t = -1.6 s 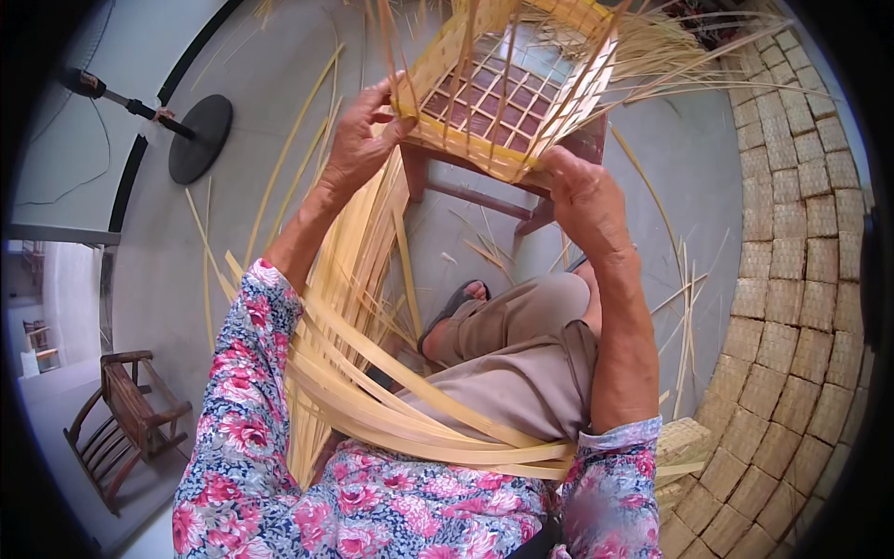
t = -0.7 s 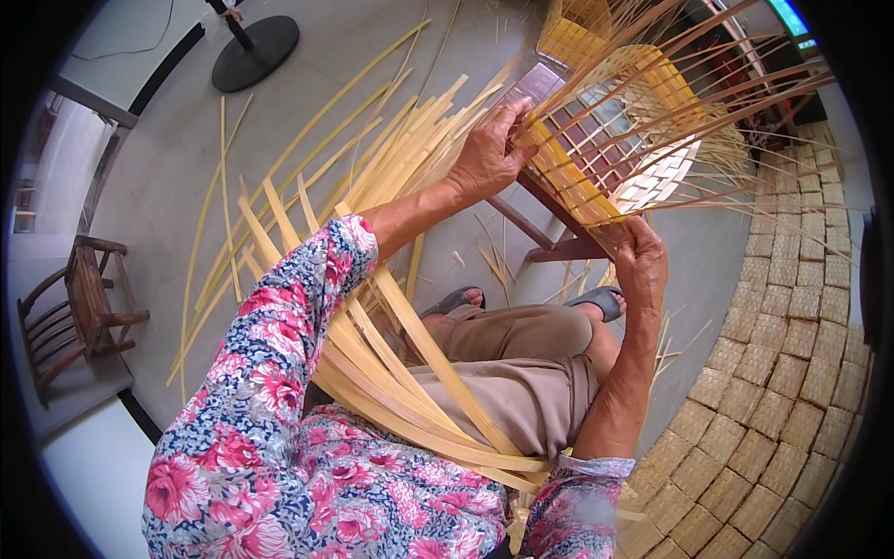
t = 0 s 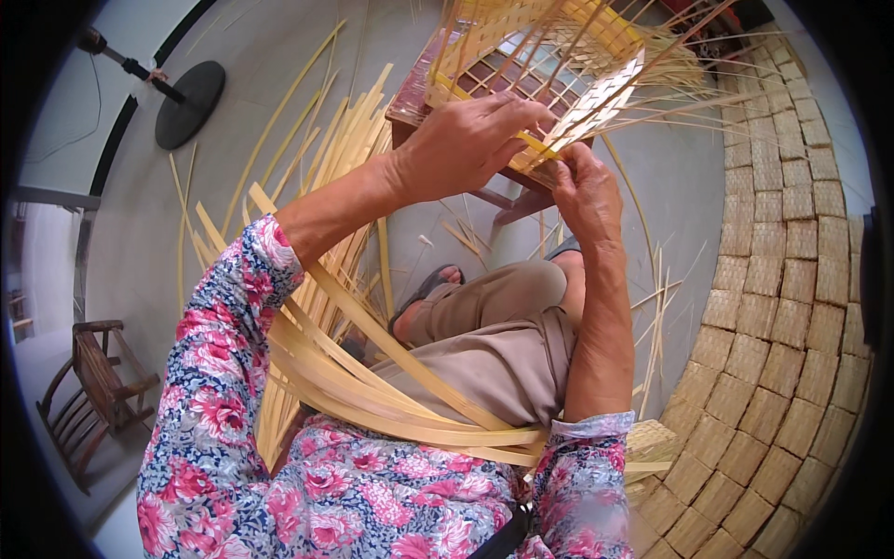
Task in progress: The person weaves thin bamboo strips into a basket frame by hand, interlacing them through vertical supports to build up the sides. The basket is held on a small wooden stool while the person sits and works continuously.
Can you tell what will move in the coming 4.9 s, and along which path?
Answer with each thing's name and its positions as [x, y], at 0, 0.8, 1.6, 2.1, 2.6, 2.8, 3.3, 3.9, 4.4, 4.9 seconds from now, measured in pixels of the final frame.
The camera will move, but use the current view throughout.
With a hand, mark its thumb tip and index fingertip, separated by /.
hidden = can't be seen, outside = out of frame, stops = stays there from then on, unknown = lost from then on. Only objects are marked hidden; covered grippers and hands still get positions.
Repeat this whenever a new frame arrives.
partly woven bamboo basket: [542, 67] [526, 116] [499, 147] [531, 113] [550, 88] [555, 82] [563, 76] [564, 74] [565, 70] [563, 63]
yellow bamboo rim strip: [534, 143] [506, 177] [514, 182] [502, 150] [492, 125] [502, 130] [494, 131] [516, 131] [516, 131] [511, 121]
left hand: [520, 142]/[548, 111] [486, 175]/[494, 174] [473, 204]/[492, 192] [466, 152]/[472, 141] [465, 124]/[464, 118] [470, 135]/[467, 128] [471, 138]/[470, 128] [474, 128]/[472, 126] [480, 131]/[474, 127] [487, 121]/[485, 119]
right hand: [560, 164]/[561, 161] [513, 181]/[541, 186] [502, 206]/[531, 196] [526, 160]/[539, 163] [510, 136]/[505, 133] [537, 136]/[533, 132] [506, 126]/[517, 122] [564, 141]/[559, 138] [561, 133]/[559, 134] [537, 109]/[548, 125]

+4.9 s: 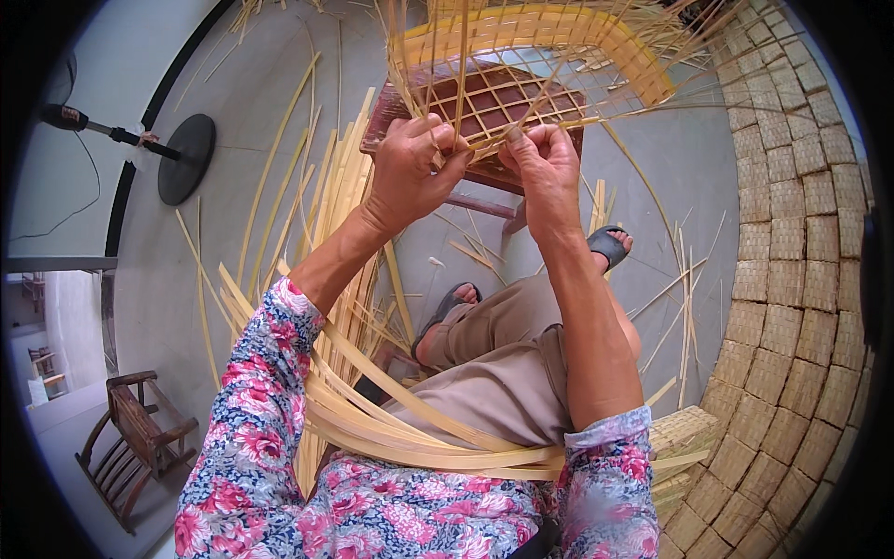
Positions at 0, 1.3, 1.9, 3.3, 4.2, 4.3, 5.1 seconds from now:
partly woven bamboo basket: [525, 75] [483, 107] [496, 101] [517, 117] stops
flat yellow bamboo strip: hidden hidden hidden [435, 356] [498, 257] [526, 229] [644, 249]
yellow bamboo rim strip: [486, 145] [436, 121] [445, 125] [465, 136] hidden hidden hidden
left hand: [463, 150]/[460, 149] [400, 94]/[350, 67] [408, 112]/[352, 84] [416, 119]/[411, 116] [354, 320]/[352, 290] [338, 272]/[331, 264] [550, 178]/[543, 151]
right hand: [510, 127]/[525, 141] [482, 129]/[499, 141] [499, 152]/[492, 123] [513, 167]/[514, 132] [537, 350]/[530, 360] [607, 336]/[600, 345] [680, 303]/[677, 314]

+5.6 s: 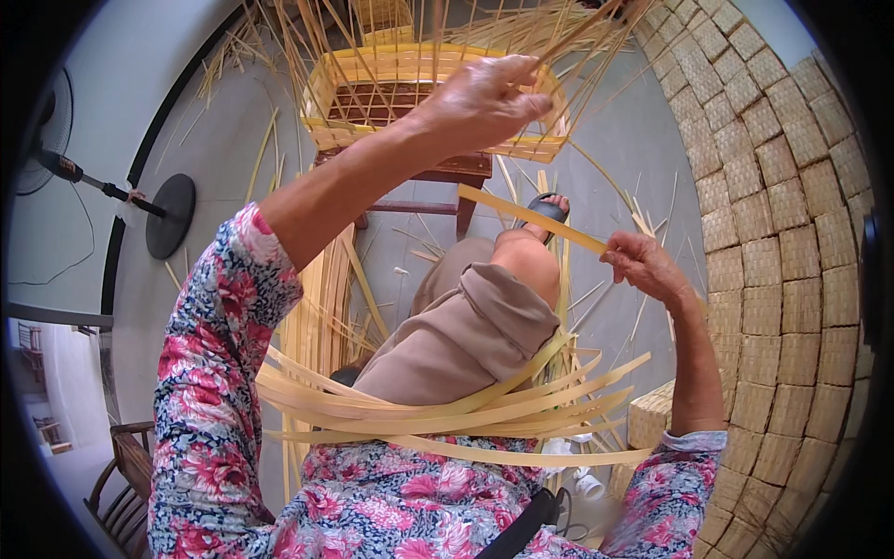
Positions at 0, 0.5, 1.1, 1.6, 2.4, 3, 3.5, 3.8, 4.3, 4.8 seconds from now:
partly woven bamboo basket: [426, 98] [421, 106] [407, 100] [402, 93] [368, 79] [387, 95] [404, 90] [426, 93] [443, 114] [429, 108]
flat yellow bamboo strip: [573, 235] [578, 241] [548, 224] [577, 204] [528, 107] [515, 111] [492, 114] [497, 125] [510, 147] [493, 145]
left hand: [550, 103]/[539, 70] [500, 97]/[514, 84] [535, 93]/[544, 37] [539, 98]/[534, 96] [459, 120]/[463, 112] [452, 36]/[451, 27] [375, 95]/[380, 76] [379, 94]/[383, 91] [373, 112]/[377, 106] [358, 112]/[365, 104]
right hand: [604, 255]/[605, 263] [609, 264]/[608, 273] [580, 248]/[584, 256] [617, 253]/[605, 242] [602, 160]/[592, 150] [537, 128]/[531, 122] [537, 145]/[531, 138] [535, 154]/[526, 147] [529, 160]/[520, 149] [507, 150]/[505, 151]

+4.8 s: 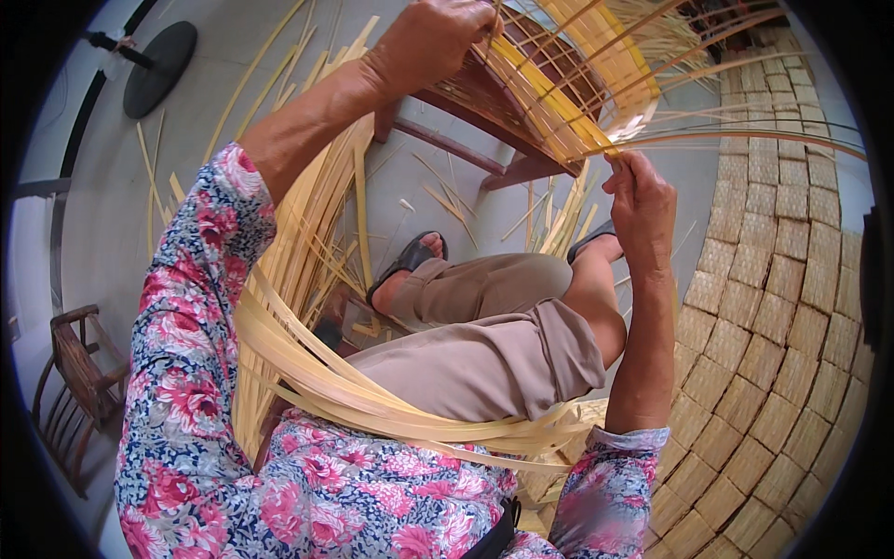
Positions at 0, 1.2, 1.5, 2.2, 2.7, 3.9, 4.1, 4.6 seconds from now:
partly woven bamboo basket: [559, 67] [566, 65] [574, 112] [549, 160] [571, 41] [578, 8] [578, 5] [581, 2]
flat yellow bamboo strip: [587, 133] [638, 237] [647, 249] [658, 234] [659, 168] [586, 248] [593, 258] [600, 245]
left hand: [487, 28]/[499, 24] [551, 129]/[554, 120] [530, 156]/[551, 145] [544, 176]/[560, 156] [524, 92]/[520, 86] [541, 83]/[536, 77] [538, 81]/[535, 78] [531, 78]/[528, 73]
right hand: [619, 161]/[614, 159] [571, 146]/[573, 147] [555, 151]/[578, 167] [555, 167]/[565, 160] [584, 129]/[589, 119] [634, 106]/[616, 99] [636, 109]/[636, 82] [639, 97]/[638, 97]

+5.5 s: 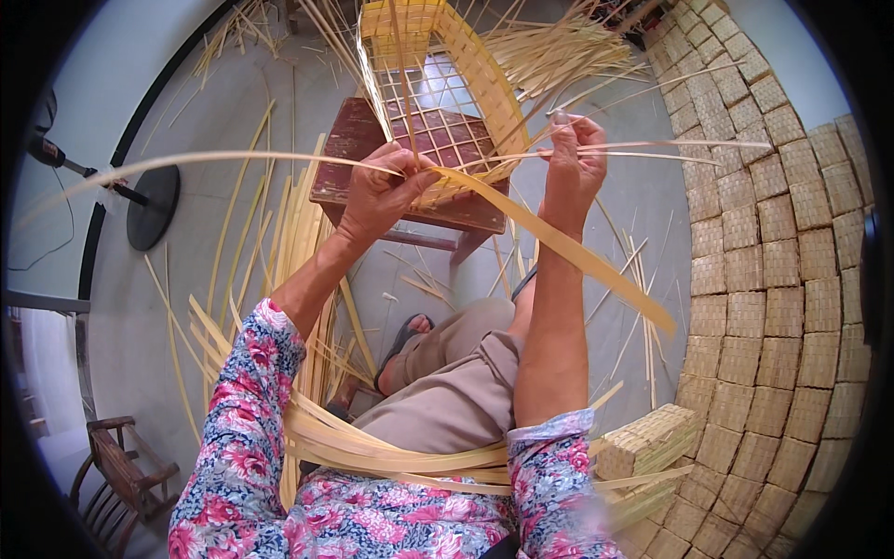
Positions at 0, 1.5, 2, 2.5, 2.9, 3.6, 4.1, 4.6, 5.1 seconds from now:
partly woven bamboo basket: [440, 101] [441, 105] [430, 110] [399, 117] [398, 124] [406, 122] [424, 122] [430, 119] [433, 118]
flat yellow bamboo strip: [559, 242] [565, 147] [501, 143] [477, 154] [480, 180] [453, 188] [454, 185] [455, 182] [478, 185]
left hand: [436, 176]/[431, 175] [425, 166]/[417, 172] [402, 173]/[398, 171] [335, 171]/[335, 168] [343, 168]/[342, 166] [347, 145]/[332, 118] [356, 127]/[351, 106] [361, 155]/[358, 142] [372, 143]/[362, 144]
right hand: [564, 120]/[563, 119] [612, 181]/[586, 197] [600, 173]/[579, 140] [527, 152]/[521, 140] [504, 180]/[506, 174] [487, 186]/[482, 179] [495, 192]/[488, 186] [499, 189]/[495, 182] [491, 189]/[488, 182]

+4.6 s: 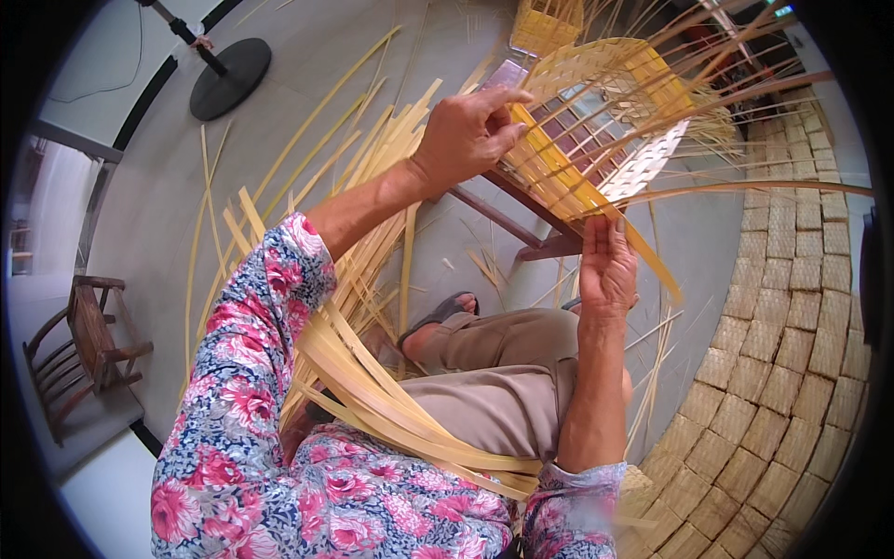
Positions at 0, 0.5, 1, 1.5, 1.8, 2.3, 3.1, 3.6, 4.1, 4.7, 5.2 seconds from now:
partly woven bamboo basket: [598, 129] [598, 128] [597, 130] [599, 121] [600, 128] [598, 127] [597, 129] [601, 134] [594, 109] [592, 109] [597, 121]
flat yellow bamboo strip: [594, 198] [603, 208] [604, 205] [612, 212] [617, 220] [616, 221] [619, 224] [620, 231] [613, 216] stops
left hand: [523, 126]/[525, 112] [535, 120]/[519, 113] [533, 93]/[526, 91] [589, 164]/[600, 134] [590, 140]/[593, 124] [597, 150]/[597, 142] [596, 184]/[592, 175] [594, 182]/[594, 173] [583, 183]/[590, 176] [582, 177]/[589, 175] [573, 172]/[569, 167]
right hand: [620, 222]/[618, 213] [613, 218]/[611, 209] [613, 214]/[609, 206] [607, 205]/[605, 200] [602, 201]/[598, 195] [598, 200]/[595, 194] [592, 197]/[591, 190] [590, 197]/[588, 188] [597, 201]/[595, 192] [593, 197]/[592, 187] [578, 197]/[569, 201]

